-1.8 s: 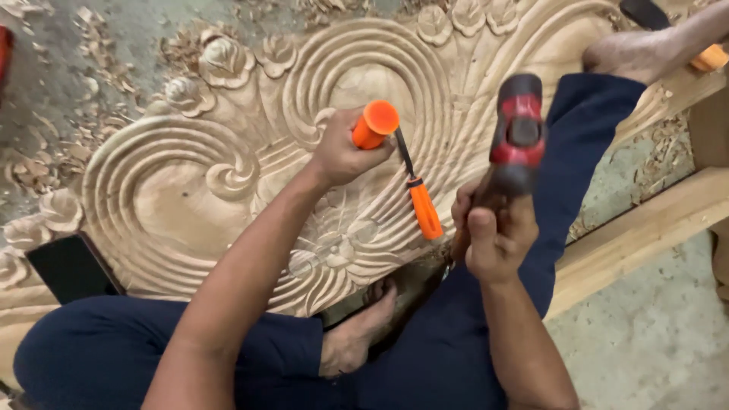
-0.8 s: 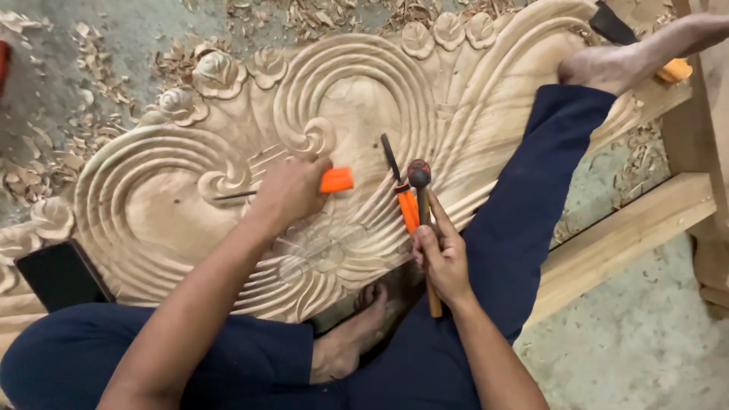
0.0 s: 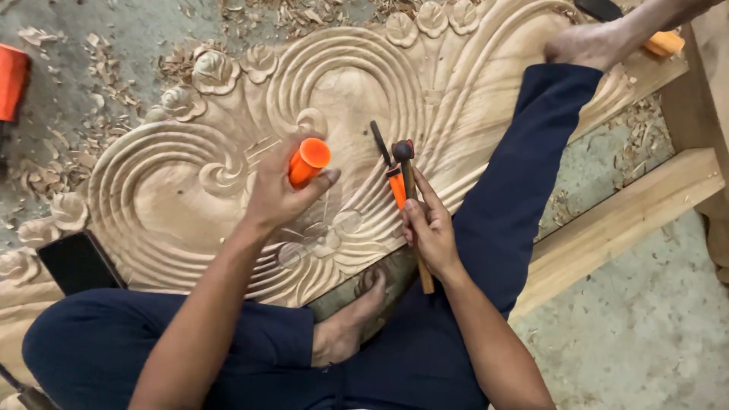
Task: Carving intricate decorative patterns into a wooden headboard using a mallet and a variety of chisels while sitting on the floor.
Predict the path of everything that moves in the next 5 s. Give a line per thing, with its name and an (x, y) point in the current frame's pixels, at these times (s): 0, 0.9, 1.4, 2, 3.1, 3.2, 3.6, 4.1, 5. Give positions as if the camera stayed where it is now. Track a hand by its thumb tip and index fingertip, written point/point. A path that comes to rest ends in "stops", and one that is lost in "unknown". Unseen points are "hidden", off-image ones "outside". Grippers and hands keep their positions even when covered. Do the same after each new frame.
chisel with round orange handle: (301, 173) (371, 180) (378, 190) (383, 195) (350, 175) (355, 169) (382, 155) (376, 138) (380, 152)
red and black ball-peen hammer with wooden handle: (413, 210) (438, 200) (557, 226) (459, 238) (451, 235) (449, 233) (462, 233) (446, 153) (513, 194)
left hand: (333, 175)/(322, 142) (391, 196)/(394, 183) (392, 209)/(393, 198) (397, 217)/(407, 197) (380, 184)/(362, 182) (380, 177)/(371, 173) (404, 165)/(401, 159) (396, 148)/(390, 141) (399, 168)/(393, 160)
right hand: (408, 204)/(415, 170) (435, 198)/(449, 164) (545, 244)/(562, 219) (436, 256)/(463, 218) (448, 239)/(466, 204) (444, 240)/(463, 205) (456, 240)/(473, 205) (487, 170)/(519, 133) (500, 211)/(529, 166)

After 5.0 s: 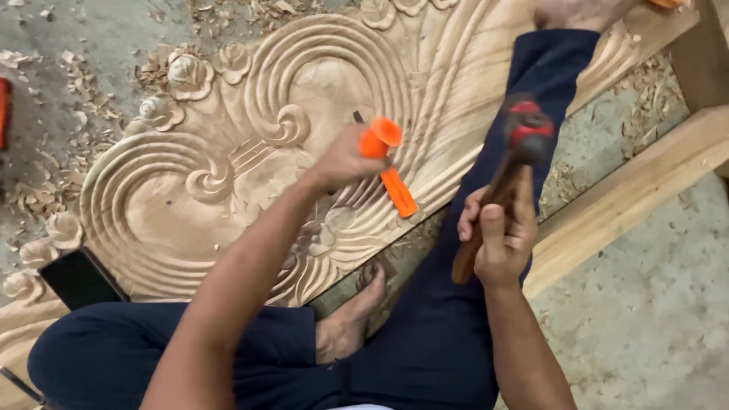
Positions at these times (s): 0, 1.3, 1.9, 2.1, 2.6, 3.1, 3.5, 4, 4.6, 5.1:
chisel with round orange handle: (367, 148) (336, 146) (331, 140) (335, 164) (335, 157) (374, 146) (361, 175) (364, 194) (363, 227) (298, 158)
red and black ball-peen hammer with wooden handle: (501, 188) (394, 159) (441, 199) (428, 199) (443, 203) (521, 225) (560, 252) (411, 234) (456, 232) (443, 225)
left hand: (386, 164)/(380, 156) (362, 141)/(361, 130) (363, 140)/(351, 144) (362, 171)/(353, 169) (359, 165)/(354, 164) (399, 156)/(395, 147) (385, 190)/(383, 178) (390, 207)/(389, 197) (386, 252)/(385, 241) (332, 157)/(311, 141)
right hand: (488, 206)/(518, 157) (393, 184)/(395, 131) (432, 212)/(454, 170) (420, 211)/(438, 170) (435, 217)/(456, 175) (505, 251)/(529, 202) (537, 283)/(588, 232) (404, 250)/(419, 210) (444, 249)/(476, 211) (436, 235)/(458, 197)

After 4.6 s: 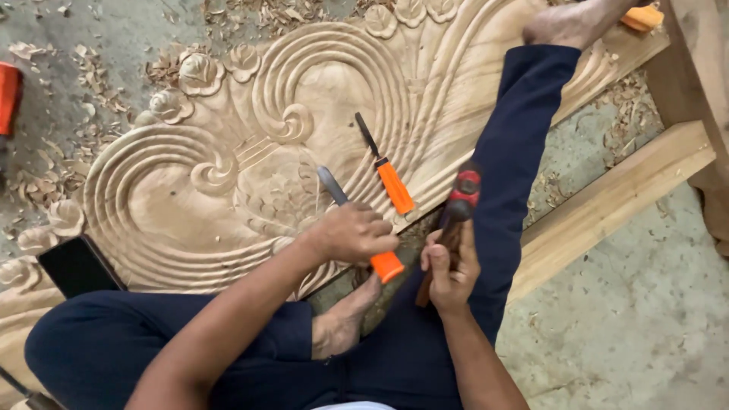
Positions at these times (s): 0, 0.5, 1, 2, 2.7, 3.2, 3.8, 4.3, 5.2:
chisel with round orange handle: (360, 228) (300, 159) (356, 161) (322, 131) (333, 145) (289, 156) (348, 162) (340, 161) (362, 176)
red and black ball-peen hammer with wooden handle: (449, 232) (437, 226) (434, 226) (415, 208) (420, 208) (423, 208) (488, 210) (430, 209) (441, 207)
left hand: (382, 253)/(381, 241) (332, 159)/(313, 143) (385, 168)/(372, 160) (356, 125)/(340, 130) (367, 143)/(353, 146) (322, 158)/(305, 157) (372, 170)/(369, 163) (359, 180)/(358, 168) (377, 195)/(385, 181)
right hand: (437, 248)/(467, 212) (430, 235)/(451, 199) (426, 236)/(447, 200) (405, 214)/(421, 176) (414, 214)/(428, 177) (417, 214)/(432, 180) (448, 228)/(449, 203) (421, 231)/(443, 188) (423, 224)/(447, 187)

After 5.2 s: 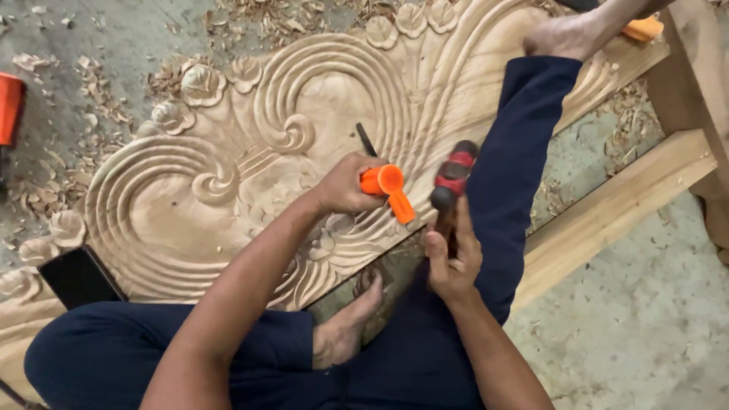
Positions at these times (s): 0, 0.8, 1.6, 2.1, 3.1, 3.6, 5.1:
chisel with round orange handle: (367, 183) (335, 142) (358, 136) (364, 138) (385, 156) (351, 128) (351, 159)
red and black ball-peen hammer with wooden handle: (445, 216) (425, 224) (421, 138) (430, 144) (456, 184) (516, 142) (437, 213)
left hand: (381, 202)/(389, 188) (365, 145)/(348, 151) (380, 135)/(374, 137) (386, 143)/(380, 141) (404, 167)/(400, 157) (373, 124)/(364, 122) (376, 165)/(374, 159)
right hand: (427, 233)/(452, 196) (421, 234)/(436, 196) (460, 138)/(462, 131) (437, 153)/(447, 116) (450, 193)/(470, 151) (509, 162)/(547, 115) (434, 220)/(450, 183)

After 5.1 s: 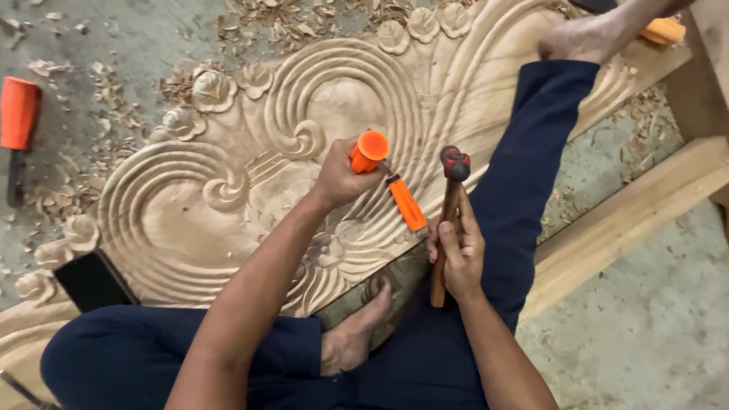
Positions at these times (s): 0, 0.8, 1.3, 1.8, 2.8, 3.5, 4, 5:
chisel with round orange handle: (359, 163) (372, 171) (370, 180) (343, 188) (369, 164) (377, 150) (384, 176) (273, 224)
red and black ball-peen hammer with wooden handle: (447, 216) (610, 258) (431, 220) (458, 225) (445, 221) (450, 222) (436, 209) (431, 220)
left hand: (384, 168)/(382, 163) (393, 182)/(393, 170) (390, 205)/(396, 188) (377, 204)/(367, 200) (403, 171)/(382, 169) (405, 158)/(398, 148) (410, 187)/(405, 171) (309, 246)/(332, 197)
right hand: (444, 223)/(460, 185) (577, 289)/(582, 255) (422, 235)/(442, 196) (451, 240)/(477, 202) (441, 231)/(460, 191) (445, 231)/(466, 192) (438, 222)/(451, 188) (427, 230)/(442, 192)

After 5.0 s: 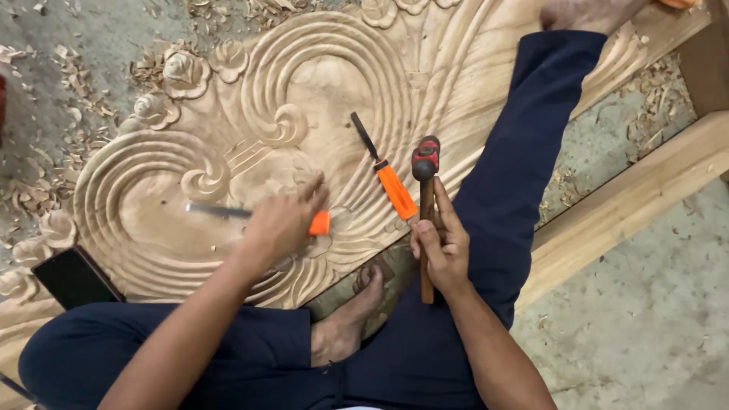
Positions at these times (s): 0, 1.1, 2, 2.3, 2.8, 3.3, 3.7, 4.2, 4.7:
chisel with round orange handle: (264, 215) (311, 114) (338, 124) (342, 105) (302, 124) (308, 110) (336, 123) (345, 130) (320, 152)
red and black ball-peen hammer with wooden handle: (427, 211) (426, 209) (403, 134) (400, 155) (424, 161) (423, 162) (607, 193) (441, 142) (412, 169)
left hand: (302, 237)/(325, 186) (345, 91)/(329, 105) (367, 115)/(363, 104) (359, 92)/(353, 93) (339, 111)/(321, 123) (342, 91)/(329, 100) (366, 109)/(351, 115) (378, 126)/(364, 125) (353, 136)/(331, 147)
right hand: (423, 222)/(439, 181) (420, 218)/(435, 176) (413, 150)/(425, 97) (391, 175)/(400, 126) (417, 173)/(438, 128) (414, 176)/(434, 130) (611, 224)/(563, 191) (421, 168)/(442, 120) (408, 185)/(422, 140)

